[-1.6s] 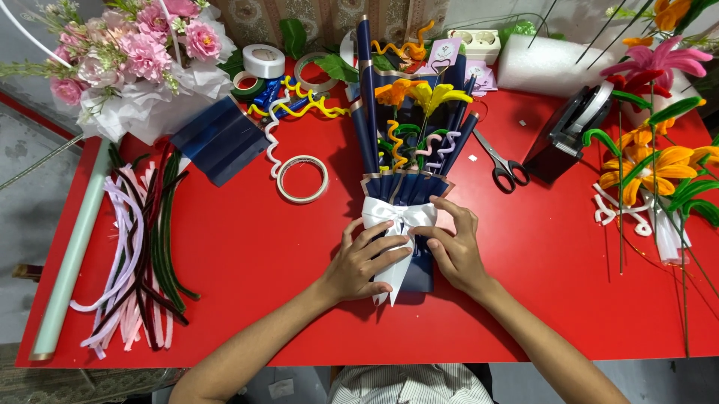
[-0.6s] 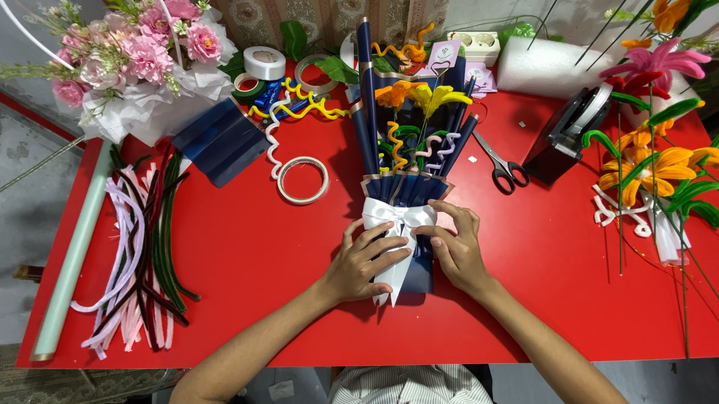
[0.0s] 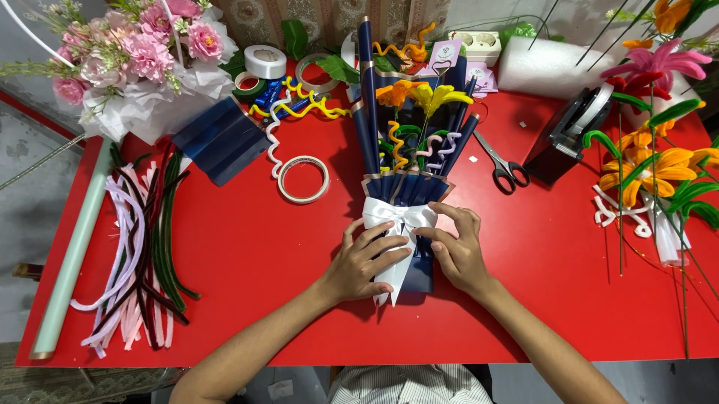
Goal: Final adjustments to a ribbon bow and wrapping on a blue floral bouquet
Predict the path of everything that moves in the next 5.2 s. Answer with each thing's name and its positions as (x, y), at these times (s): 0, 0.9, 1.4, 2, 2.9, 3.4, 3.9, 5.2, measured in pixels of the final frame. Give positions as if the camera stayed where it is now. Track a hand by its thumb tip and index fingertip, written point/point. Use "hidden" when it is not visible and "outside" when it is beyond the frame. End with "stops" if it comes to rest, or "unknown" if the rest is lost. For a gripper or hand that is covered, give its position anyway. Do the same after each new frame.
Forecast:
left hand: (395, 300)/(408, 253) (395, 300)/(409, 253) (393, 300)/(409, 253) (393, 300)/(408, 253) (393, 301)/(410, 252) (393, 301)/(412, 251) (369, 273)/(394, 230) (372, 256)/(389, 217)
right hand: (436, 242)/(418, 230) (436, 244)/(418, 232) (431, 225)/(428, 219) (428, 225)/(429, 219) (431, 224)/(427, 217) (437, 225)/(430, 215) (439, 230)/(427, 217) (450, 237)/(424, 216)

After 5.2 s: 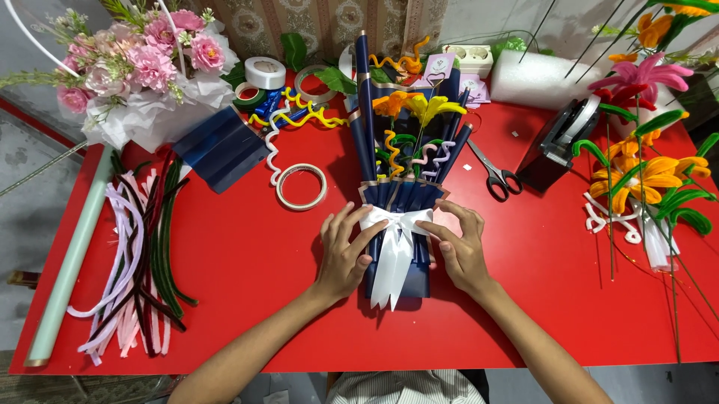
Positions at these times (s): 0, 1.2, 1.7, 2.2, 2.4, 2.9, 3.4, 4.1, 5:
left hand: (369, 261)/(386, 223) (341, 231)/(362, 203) (331, 220)/(355, 203) (351, 220)/(356, 219) stops
right hand: (445, 242)/(420, 221) (466, 231)/(435, 213) (482, 213)/(445, 216) (441, 218)/(435, 226) (432, 223)/(430, 230) (428, 226)/(428, 227) (429, 228)/(432, 223) (437, 221)/(432, 224) (442, 228)/(426, 217)

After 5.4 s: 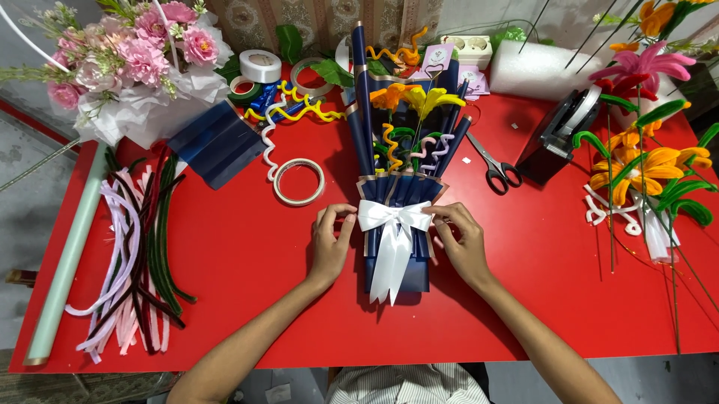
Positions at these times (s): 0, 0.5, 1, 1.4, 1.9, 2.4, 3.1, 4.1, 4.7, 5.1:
left hand: (351, 217)/(355, 214) (351, 217)/(354, 215) (351, 216)/(354, 214) (352, 217)/(355, 214) (352, 218)/(356, 212) (363, 223)/(355, 217) (369, 229)/(368, 220) (361, 230)/(370, 211) (357, 225)/(364, 217) (358, 223)/(360, 216)
right hand: (440, 221)/(425, 210) (444, 218)/(429, 205) (441, 217)/(417, 209) (446, 216)/(418, 212) (453, 214)/(423, 209) (461, 213)/(432, 200) stops

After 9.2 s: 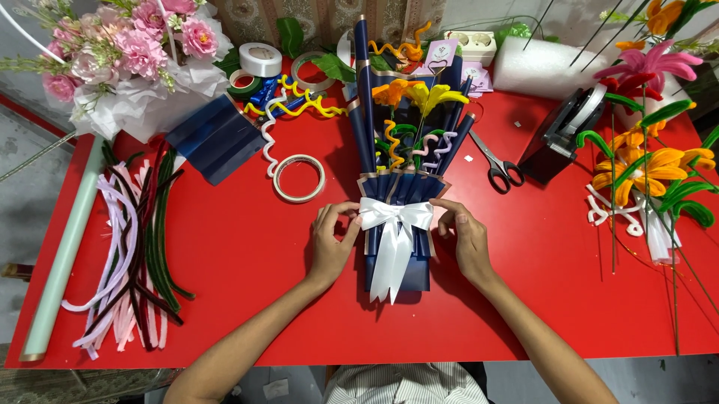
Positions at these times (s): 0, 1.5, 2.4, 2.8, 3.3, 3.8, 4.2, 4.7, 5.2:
left hand: (358, 218)/(359, 209) (360, 219)/(366, 206) (367, 223)/(354, 215) (368, 227)/(356, 216) (367, 225)/(357, 213) (368, 226)/(358, 214) (368, 228)/(358, 215) (373, 231)/(360, 216) (375, 235)/(365, 218)
right hand: (464, 212)/(433, 202) (462, 213)/(432, 204) (467, 212)/(434, 202) (465, 212)/(433, 203) (444, 234)/(425, 205) (409, 243)/(396, 212) stops

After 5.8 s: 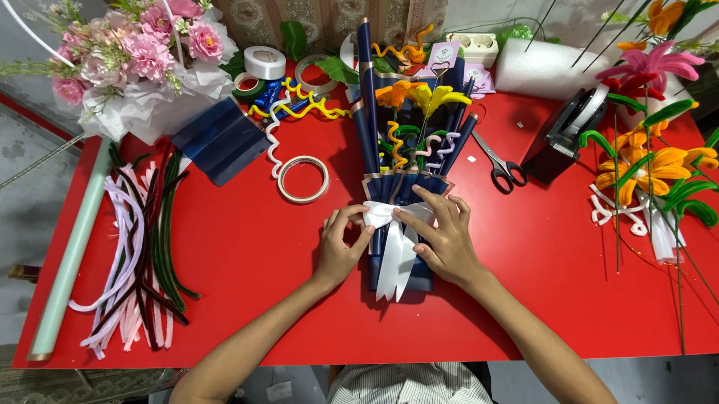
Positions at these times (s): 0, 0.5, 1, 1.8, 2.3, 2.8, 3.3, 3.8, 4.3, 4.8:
left hand: (371, 227)/(367, 211) (363, 222)/(362, 215) (358, 217)/(361, 213) (359, 216)/(362, 211) (359, 215)/(362, 213) (353, 213)/(358, 209) (356, 216)/(364, 211) (365, 218)/(367, 212) (366, 217)/(367, 213) (358, 218)/(363, 217)
right hand: (411, 252)/(397, 213) (437, 245)/(411, 206) (447, 237)/(419, 201) (445, 239)/(418, 202) (445, 240)/(417, 202) (444, 239)/(417, 202) (447, 238)/(419, 202) (446, 238)/(419, 202) (448, 236)/(420, 204) (454, 230)/(427, 207)

